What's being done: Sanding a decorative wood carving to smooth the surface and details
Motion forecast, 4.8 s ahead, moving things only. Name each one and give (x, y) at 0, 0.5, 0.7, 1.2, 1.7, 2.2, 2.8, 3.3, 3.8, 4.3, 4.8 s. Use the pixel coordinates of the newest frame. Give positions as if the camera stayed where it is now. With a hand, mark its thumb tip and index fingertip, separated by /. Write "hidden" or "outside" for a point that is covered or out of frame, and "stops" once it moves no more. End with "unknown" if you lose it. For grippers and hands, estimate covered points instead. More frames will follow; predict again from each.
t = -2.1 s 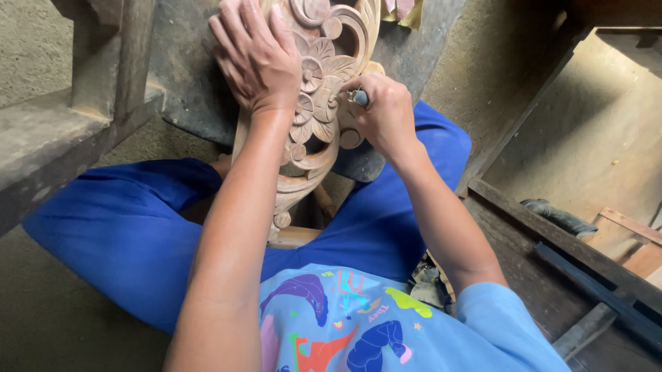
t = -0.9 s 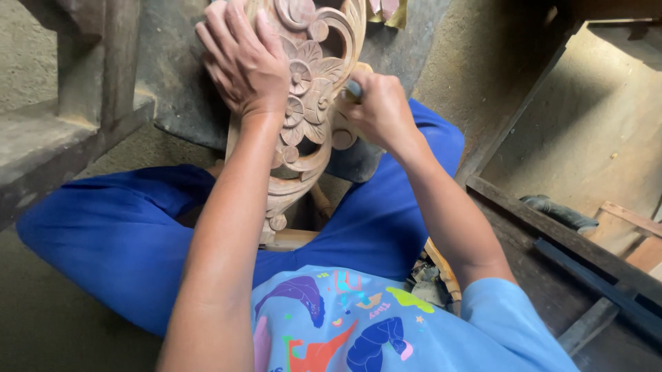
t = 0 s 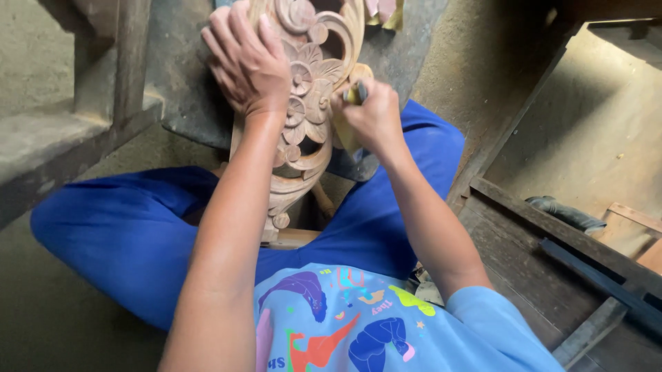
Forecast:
folded gray sandpaper with yellow backing: (350, 107) (343, 113) (383, 128) (387, 181) (370, 149) (378, 98) (374, 104) (358, 104) (361, 100) (345, 109) (338, 93)
left hand: (260, 20)/(238, 9) (256, 15)/(233, 2) (258, 21)/(237, 7) (282, 109)/(276, 86) (279, 133)/(263, 106) (291, 30)/outside (286, 17)/outside (287, 14)/outside (288, 19)/outside (290, 19)/outside (290, 21)/outside
right hand: (333, 105)/(342, 106) (341, 108)/(347, 102) (380, 102)/(384, 96) (390, 161)/(392, 156) (366, 131)/(380, 132) (361, 94)/(376, 98) (369, 106)/(369, 91) (351, 104)/(352, 93) (359, 84)/(364, 82) (339, 97)/(351, 106) (334, 90)/(345, 94)

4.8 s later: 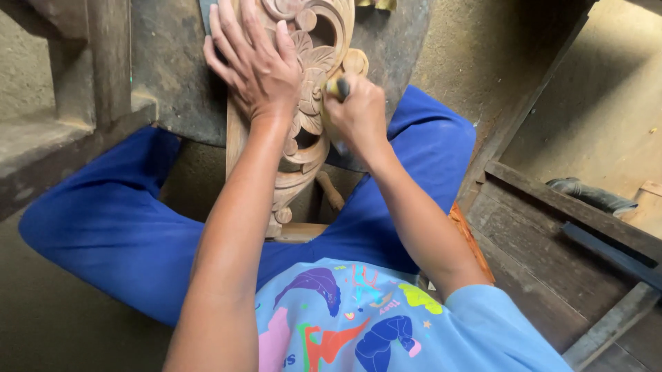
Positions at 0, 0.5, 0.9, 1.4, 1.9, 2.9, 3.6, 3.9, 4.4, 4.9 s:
folded gray sandpaper with yellow backing: (335, 98) (341, 105) (363, 197) (348, 220) (387, 191) (366, 17) (365, 78) (344, 85) (335, 96) (341, 109)
left hand: (281, 26)/outside (282, 31)/(245, 2) (293, 99)/(290, 83) (332, 205)/(331, 207) (347, 178)/(346, 176) (257, 4)/outside (264, 9)/outside (264, 9)/outside (264, 13)/outside (264, 12)/outside
right hand: (330, 96)/(342, 99) (332, 99)/(342, 105) (358, 179)/(362, 166) (339, 231)/(350, 209) (369, 170)/(369, 165) (329, 55)/(320, 45) (363, 38)/(365, 28) (338, 43)/(347, 42) (334, 56)/(337, 54) (332, 66)/(333, 54)

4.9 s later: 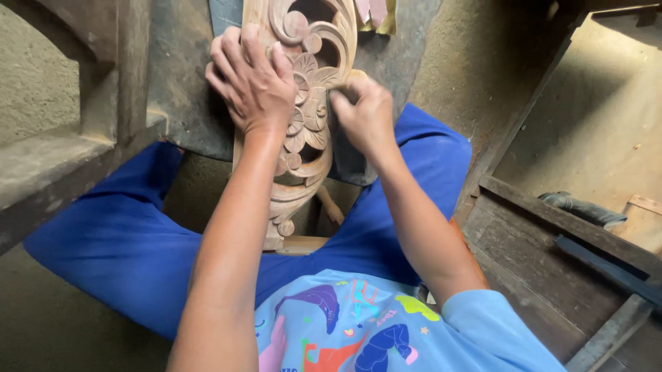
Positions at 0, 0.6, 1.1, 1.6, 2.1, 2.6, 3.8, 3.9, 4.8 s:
folded gray sandpaper with yellow backing: (349, 139) (350, 151) (355, 110) (354, 125) (400, 76) (406, 75) stops
folded pink sandpaper: (371, 10) (371, 10) (371, 10) (371, 10) (371, 10) (386, 7) (346, 108) stops
left hand: (274, 49)/(248, 31) (276, 53)/(254, 31) (295, 43)/(278, 16) (292, 47)/(274, 22) (295, 46)/(275, 20) (290, 42)/(273, 18) (288, 51)/(268, 27) stops
right hand: (338, 97)/(338, 85) (339, 129)/(348, 118) (360, 103)/(362, 97) (351, 95)/(355, 91) (391, 38)/(412, 14) outside (355, 109)/(356, 102) (355, 102)/(357, 97) (349, 110)/(355, 102)

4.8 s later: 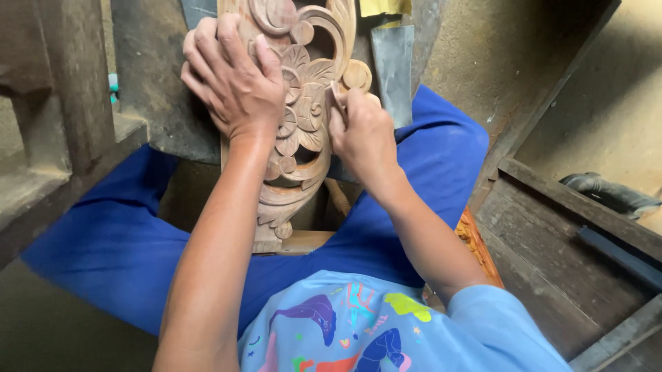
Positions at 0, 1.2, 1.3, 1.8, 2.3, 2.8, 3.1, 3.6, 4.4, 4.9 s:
folded pink sandpaper: (338, 99) (350, 111) (334, 128) (365, 169) (407, 134) (371, 84) (364, 58) (374, 53) (330, 129) outside
left hand: (259, 40)/(227, 17) (255, 50)/(228, 27) (255, 50)/(226, 24) (304, 96)/(298, 77) (332, 112)/(337, 77) (277, 57)/(252, 15) (283, 57)/(256, 7) (286, 52)/(259, 5) (284, 52)/(255, 4) (276, 53)/(252, 6)
right hand: (335, 112)/(342, 103) (344, 120)/(347, 116) (331, 131)/(338, 136) (356, 179)/(358, 179) (394, 132)/(400, 120) (355, 78)/(369, 85) (357, 45)/(362, 73) (371, 52)/(370, 69) (336, 105)/(347, 120) outside

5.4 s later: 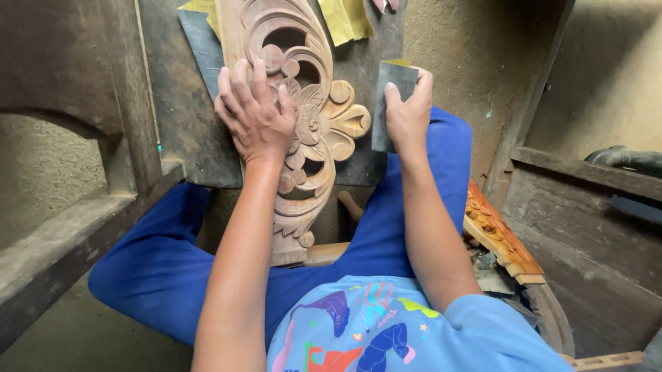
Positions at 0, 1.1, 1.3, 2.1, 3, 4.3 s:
folded gray sandpaper with yellow backing: (391, 105) (354, 108) (353, 125) (353, 139) (353, 137) (392, 157)
left hand: (281, 89)/(256, 62) (288, 90)/(260, 62) (286, 89)/(258, 59) (281, 90)/(254, 59) (283, 90)/(254, 60) (259, 193)/(240, 192)
right hand: (392, 89)/(407, 74) (363, 65)/(376, 76) (345, 86)/(359, 84) (340, 118)/(349, 109) (354, 97)/(360, 97) (403, 101)/(401, 97)

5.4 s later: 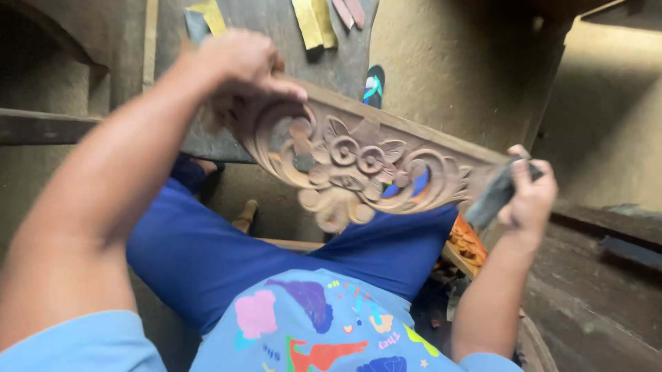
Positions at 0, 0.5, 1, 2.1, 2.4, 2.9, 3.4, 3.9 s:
carved wooden floral panel: (356, 159) (296, 127) hidden (312, 101) stops
folded gray sandpaper with yellow backing: (496, 193) (374, 225) (391, 198) (273, 125) (272, 129) (270, 128) (264, 157) (264, 139)
right hand: (519, 164)/(525, 168) (391, 198)/(397, 212) (400, 179)/(403, 179) (330, 72)/(339, 58) (327, 75)/(340, 58) (332, 72)/(340, 64) (329, 69)/(338, 59) (330, 77)/(337, 67)

